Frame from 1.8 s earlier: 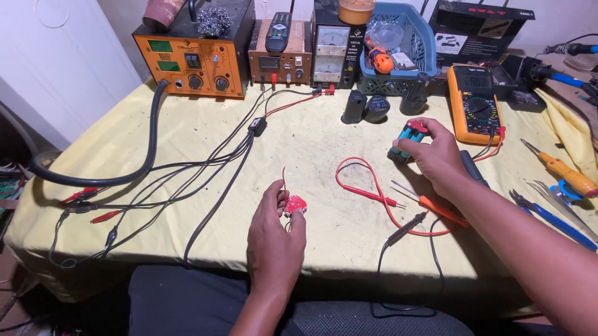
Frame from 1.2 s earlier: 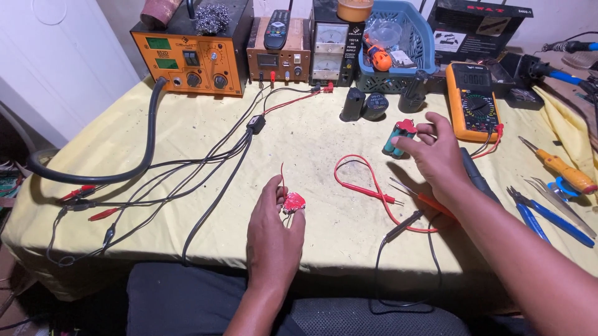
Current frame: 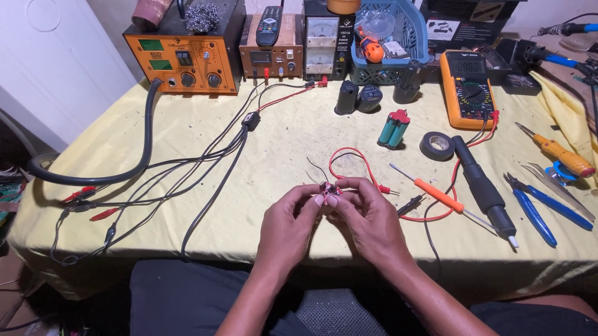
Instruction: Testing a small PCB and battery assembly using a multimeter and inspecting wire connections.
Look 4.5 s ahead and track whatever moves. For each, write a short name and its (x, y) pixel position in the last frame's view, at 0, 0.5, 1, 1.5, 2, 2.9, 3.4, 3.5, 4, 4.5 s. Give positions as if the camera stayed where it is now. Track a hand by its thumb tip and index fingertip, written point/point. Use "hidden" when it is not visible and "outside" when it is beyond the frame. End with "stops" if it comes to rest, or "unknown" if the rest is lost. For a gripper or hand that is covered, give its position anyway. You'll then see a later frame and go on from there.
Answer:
left hand: (322, 197)/(327, 187) (315, 191)/(322, 186) (312, 189)/(322, 187) (311, 192)/(322, 188) (310, 194)/(322, 189) (316, 198)/(322, 189) (319, 200)/(322, 191) stops

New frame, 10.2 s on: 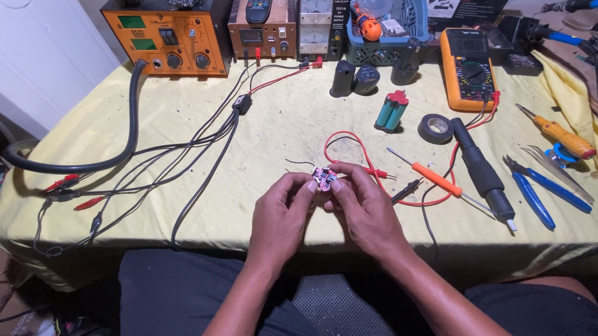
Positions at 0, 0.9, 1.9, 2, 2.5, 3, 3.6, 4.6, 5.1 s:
left hand: (313, 183)/(321, 181) (328, 190)/(327, 184) (317, 190)/(316, 176) (319, 190)/(317, 179) (318, 185)/(315, 180) (310, 180)/(317, 184) (308, 178)/(316, 186) (318, 185)/(315, 185) (320, 188)/(314, 185)

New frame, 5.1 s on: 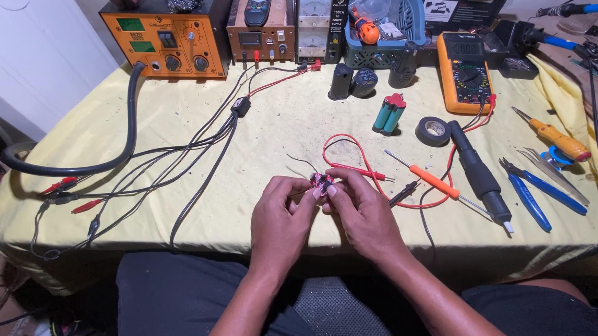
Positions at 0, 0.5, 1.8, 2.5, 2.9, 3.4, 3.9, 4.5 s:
small red circuit board with wires: (321, 184) (321, 183) (314, 191) stops
black multimeter probe: (404, 193) (404, 193) (404, 193) (404, 193) (404, 193) (404, 193) (399, 199) (393, 206)
left hand: (318, 190)/(312, 188) (316, 191)/(303, 175) (309, 194)/(308, 181) (310, 192)/(308, 182) (301, 192)/(302, 180) (303, 194)/(307, 187) stops
right hand: (334, 188)/(326, 170) (334, 187)/(325, 171) (320, 193)/(319, 184) (323, 192)/(320, 182) (334, 192)/(322, 184) (332, 194)/(322, 182) (381, 163)/(369, 151) (398, 211)/(387, 202)

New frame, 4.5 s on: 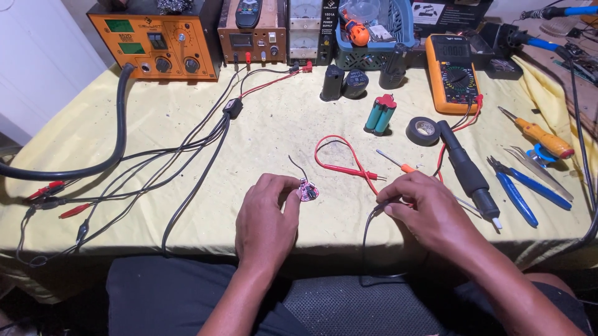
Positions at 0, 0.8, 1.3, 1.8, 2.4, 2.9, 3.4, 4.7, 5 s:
red multimeter probe: (353, 172) (349, 160) (363, 198) (347, 234) (294, 191) (278, 196) (282, 198) (299, 213) (301, 218)
black multimeter probe: (386, 204) (371, 169) (398, 207) (386, 227) (390, 197) (388, 175) (357, 185) (336, 176) (339, 178)
left hand: (296, 193)/(301, 187) (295, 192)/(300, 186) (289, 185)/(295, 178) (356, 250)/(357, 201) (285, 189)/(300, 185) (289, 192)/(297, 181) (295, 194)/(300, 191) (304, 208)/(310, 188) (304, 211)/(309, 188)
right hand: (391, 210)/(380, 200) (366, 167)/(358, 162) (379, 207)/(367, 205) (365, 232)/(345, 238) (425, 169)/(377, 158) (387, 174)/(369, 170) (339, 182)/(328, 171) (327, 165)/(325, 183) (325, 168)/(324, 182)

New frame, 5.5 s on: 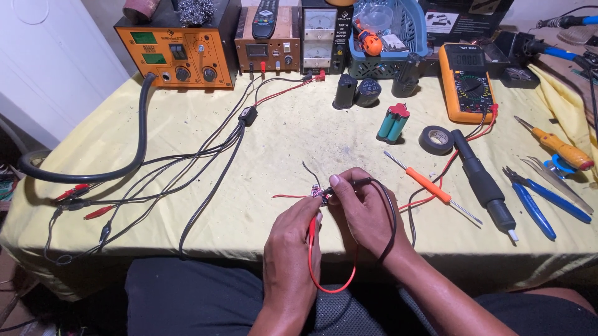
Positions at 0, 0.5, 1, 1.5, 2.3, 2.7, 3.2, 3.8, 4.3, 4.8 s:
red multimeter probe: (313, 224) (311, 226) (312, 227) (312, 226) (308, 223) (300, 216) (300, 216) (298, 222) stops
black multimeter probe: (348, 185) (347, 185) (347, 186) (347, 186) (402, 169) (386, 185) stops
left hand: (312, 221)/(320, 195) (312, 220)/(320, 194) (309, 226)/(318, 194) (308, 228)/(319, 195) (318, 212)/(324, 193) (312, 205)/(315, 188) (313, 206)/(314, 191) (310, 212)/(310, 197) stops
right hand: (334, 177)/(333, 193) (330, 178)/(330, 193) (329, 179)/(330, 198) (329, 179)/(332, 197) (404, 176)/(396, 152) (435, 120)/(432, 125) (474, 91)/(479, 98) (466, 86)/(483, 92) (473, 93)/(476, 92) (475, 93)/(475, 88)

